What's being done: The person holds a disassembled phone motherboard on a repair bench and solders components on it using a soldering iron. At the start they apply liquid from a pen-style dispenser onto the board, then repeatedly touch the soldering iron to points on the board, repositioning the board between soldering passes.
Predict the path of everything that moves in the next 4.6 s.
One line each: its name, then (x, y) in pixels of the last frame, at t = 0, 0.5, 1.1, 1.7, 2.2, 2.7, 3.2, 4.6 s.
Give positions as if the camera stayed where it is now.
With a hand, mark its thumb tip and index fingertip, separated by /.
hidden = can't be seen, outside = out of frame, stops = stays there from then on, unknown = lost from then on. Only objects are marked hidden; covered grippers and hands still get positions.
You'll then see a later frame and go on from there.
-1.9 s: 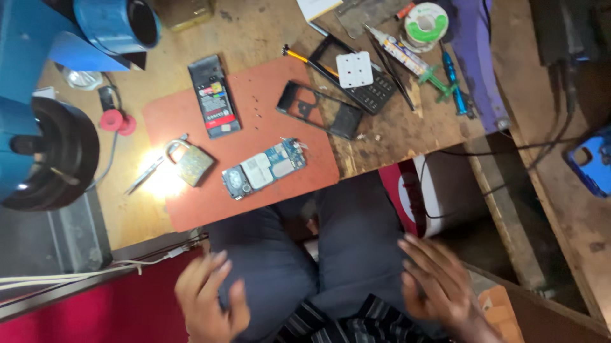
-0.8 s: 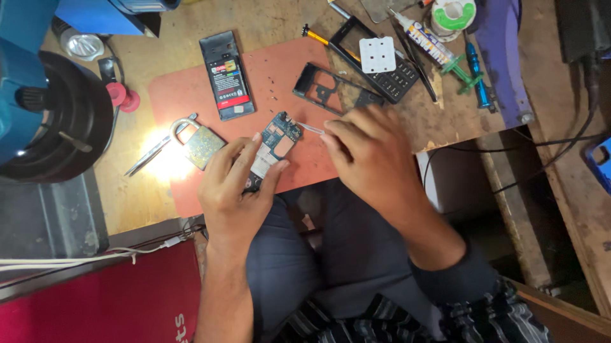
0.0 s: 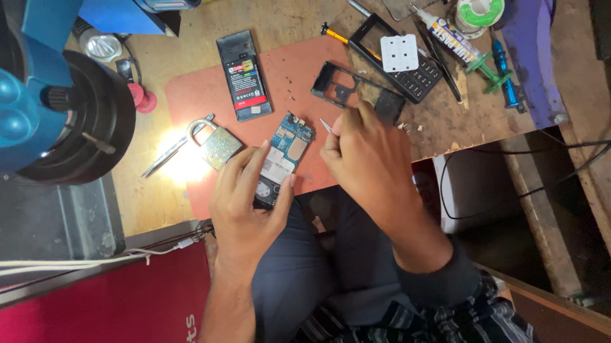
blue phone motherboard: (283, 159) (281, 160) (284, 162) (283, 160) (292, 158) stops
left hand: (288, 176)/(265, 144) (284, 177)/(261, 145) (284, 177)/(264, 146) (284, 176)/(263, 144) (294, 175)/(272, 146) stops
right hand: (335, 132)/(347, 130) (337, 137)/(346, 134) (337, 142)/(340, 136) (329, 142)/(337, 134) (327, 138)/(330, 135) (326, 138)/(331, 143) (328, 139)/(336, 144) (327, 140)/(336, 146)

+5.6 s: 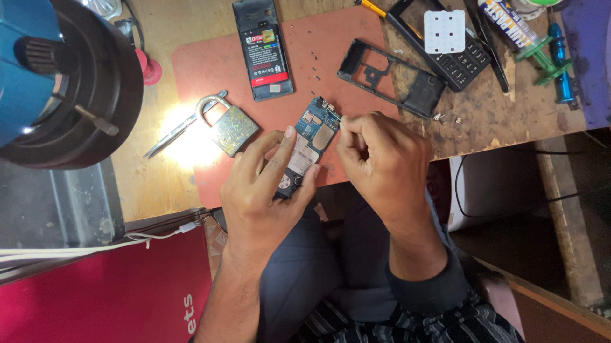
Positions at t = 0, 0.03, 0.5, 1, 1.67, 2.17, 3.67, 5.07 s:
blue phone motherboard: (306, 146) (307, 146) (306, 147) (299, 144) (295, 141) (294, 140) (294, 141) (300, 138)
small thin metal blade: (336, 116) (336, 116) (345, 115) (483, 74) hidden hidden hidden hidden
black-handled soldering iron: hidden hidden hidden hidden hidden hidden outside (367, 181)
left hand: (312, 167)/(293, 132) (312, 167)/(293, 132) (311, 167)/(290, 131) (304, 161)/(285, 126) (300, 156)/(280, 121) (299, 156)/(279, 118) (299, 156)/(280, 121) (302, 160)/(281, 119)
right hand: (344, 127)/(355, 133) (344, 127)/(355, 133) (355, 122)/(363, 121) (493, 86)/(499, 86) outside unknown

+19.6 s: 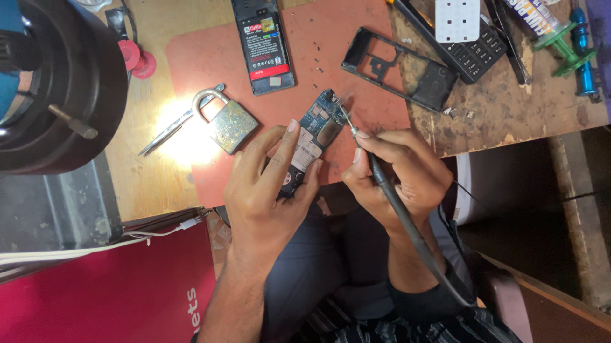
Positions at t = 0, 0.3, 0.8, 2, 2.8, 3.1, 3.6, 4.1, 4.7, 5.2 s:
blue phone motherboard: (311, 141) (310, 141) (345, 178) (401, 257) (406, 260) (408, 260) (397, 257) (397, 258) (304, 148) (299, 144)
black-handled soldering iron: (387, 187) (397, 186) (465, 171) (507, 209) (513, 213) (515, 213) (486, 198) (486, 198) (434, 200) (391, 189)
left hand: (312, 163)/(294, 122) (312, 163)/(292, 122) (335, 199)/(320, 157) outside/(359, 240) (400, 340)/(360, 235) (380, 335)/(359, 235) (369, 335)/(350, 228) outside/(350, 230) (294, 166)/(283, 139) (290, 157)/(279, 130)
right hand: (357, 146)/(364, 131) (371, 144)/(376, 131) (416, 156)/(438, 135) (463, 218)/(488, 193) (480, 234)/(498, 199) (480, 230)/(495, 199) (449, 203)/(461, 173) (451, 206)/(460, 182) (405, 160)/(410, 127) (360, 149)/(367, 138)

